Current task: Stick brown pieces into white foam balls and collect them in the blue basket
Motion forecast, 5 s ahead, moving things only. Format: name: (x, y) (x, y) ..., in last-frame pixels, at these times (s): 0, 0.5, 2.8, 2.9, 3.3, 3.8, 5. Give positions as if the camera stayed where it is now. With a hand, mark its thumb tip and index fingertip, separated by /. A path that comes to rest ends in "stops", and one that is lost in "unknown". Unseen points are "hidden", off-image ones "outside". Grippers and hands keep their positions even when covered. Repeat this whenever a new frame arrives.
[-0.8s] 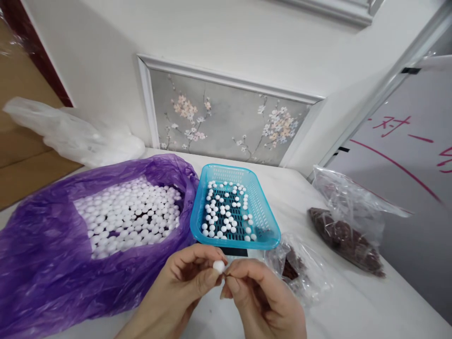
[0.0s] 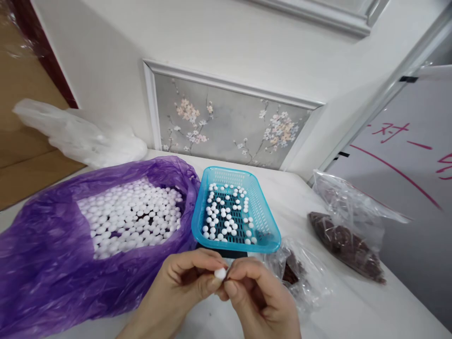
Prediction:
white foam ball: hidden hidden hidden hidden (165, 211) (202, 264) (207, 281)
left hand: (222, 276)/(224, 274) (222, 283)/(219, 277) (154, 232)/(165, 234) (153, 232)/(162, 238) (164, 215)/(168, 215) (203, 266)/(205, 259) (206, 281)/(207, 279)

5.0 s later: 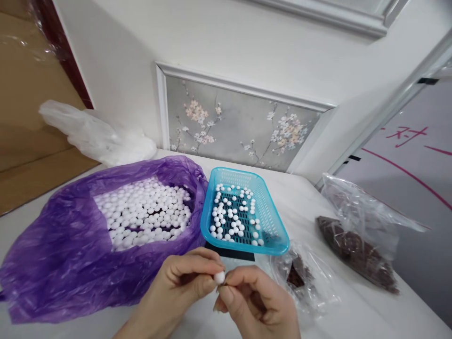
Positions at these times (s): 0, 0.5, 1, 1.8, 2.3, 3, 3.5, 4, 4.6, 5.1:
white foam ball: (220, 277) (220, 280) (223, 283) (230, 228) hidden hidden hidden hidden hidden hidden
white foam ball: hidden hidden hidden hidden hidden (233, 265) (250, 274) (230, 270) (224, 273) (224, 275)
small brown piece: hidden hidden hidden hidden hidden (289, 260) (279, 284) (238, 278) (233, 278) hidden
left hand: (218, 277)/(220, 275) (220, 281)/(219, 280) (226, 286)/(224, 283) (230, 230)/(232, 215) (161, 222)/(173, 217) (236, 264)/(237, 259) (254, 274)/(253, 270) (231, 271)/(232, 267) (227, 269)/(227, 271) (230, 273)/(228, 273)

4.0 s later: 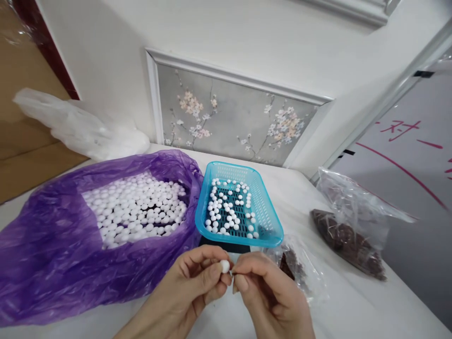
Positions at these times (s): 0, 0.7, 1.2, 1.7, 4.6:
white foam ball: (225, 266) (218, 269) (218, 271) (220, 279) hidden
left hand: (226, 267)/(227, 263) (221, 265)/(221, 267) (225, 269)/(223, 269) (216, 281)/(220, 277) (153, 218)/(165, 219)
right hand: (239, 276)/(234, 280) (231, 278)/(228, 288) unknown

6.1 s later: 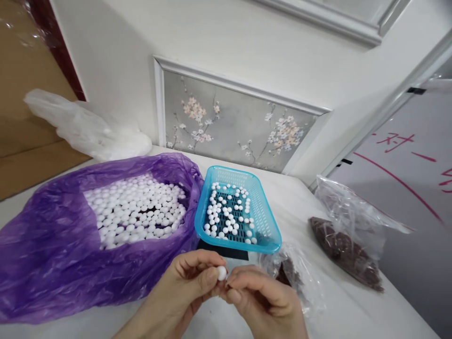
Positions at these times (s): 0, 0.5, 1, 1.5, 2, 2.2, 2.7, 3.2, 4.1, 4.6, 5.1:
white foam ball: (222, 273) (221, 276) (221, 284) (222, 288) (225, 284) (228, 284) (227, 295) (230, 254) hidden hidden hidden
small brown piece: (227, 283) (224, 287) (220, 295) hidden hidden hidden hidden hidden hidden hidden hidden
white foam ball: hidden hidden hidden hidden hidden hidden hidden hidden hidden (215, 267) (218, 276)
left hand: (223, 271)/(223, 269) (223, 274)/(223, 274) (221, 288)/(217, 284) (225, 293)/(220, 292) (228, 285)/(223, 285) (229, 292)/(226, 290) (232, 300)/(227, 292) (232, 257)/(234, 255) (154, 226)/(162, 231) (215, 270)/(217, 263) (221, 272)/(225, 273)
right hand: (230, 293)/(230, 289) (225, 288)/(230, 288) (220, 291)/(229, 291) (224, 292)/(229, 290) (229, 286)/(229, 288) (230, 284)/(232, 286) (244, 295)/(237, 288) (264, 281)/(258, 283) unknown

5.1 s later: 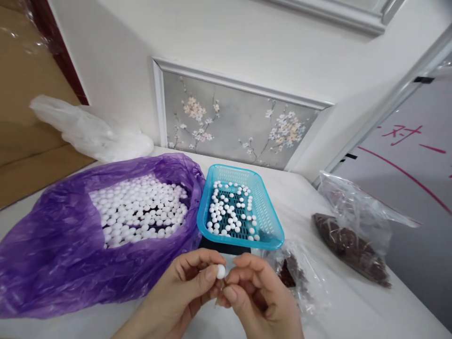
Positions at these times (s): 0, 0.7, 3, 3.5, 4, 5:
white foam ball: (220, 271) (220, 283) hidden hidden hidden hidden
white foam ball: hidden hidden hidden hidden (164, 212) (248, 268)
left hand: (223, 268)/(227, 269) (221, 279)/(223, 282) (217, 214)/(229, 200) (147, 231)/(158, 230) (165, 217)/(168, 215) (250, 264)/(251, 262)
right hand: (230, 283)/(234, 268) (222, 291)/(231, 280) unknown

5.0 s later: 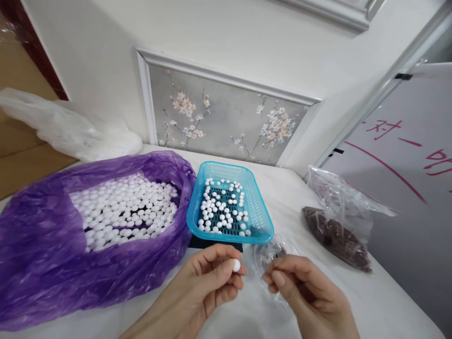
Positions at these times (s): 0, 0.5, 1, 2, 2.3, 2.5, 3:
white foam ball: (235, 266) (217, 267) (211, 270) (209, 278) (209, 275) (211, 277) (209, 281)
small brown piece: (269, 273) (235, 274) (221, 278) (214, 284) (214, 280) stops
left hand: (237, 261)/(238, 258) (219, 262)/(222, 262) (215, 268)/(216, 270) (214, 281)/(208, 275) (212, 276)/(210, 278) (214, 277)/(212, 276) (213, 284)/(208, 279)
right hand: (275, 271)/(275, 270) (241, 276)/(239, 276) (226, 283)/(225, 287) (221, 284)/(216, 295) (223, 290)/(219, 283) (223, 286)/(221, 283) (220, 283)/(221, 284)

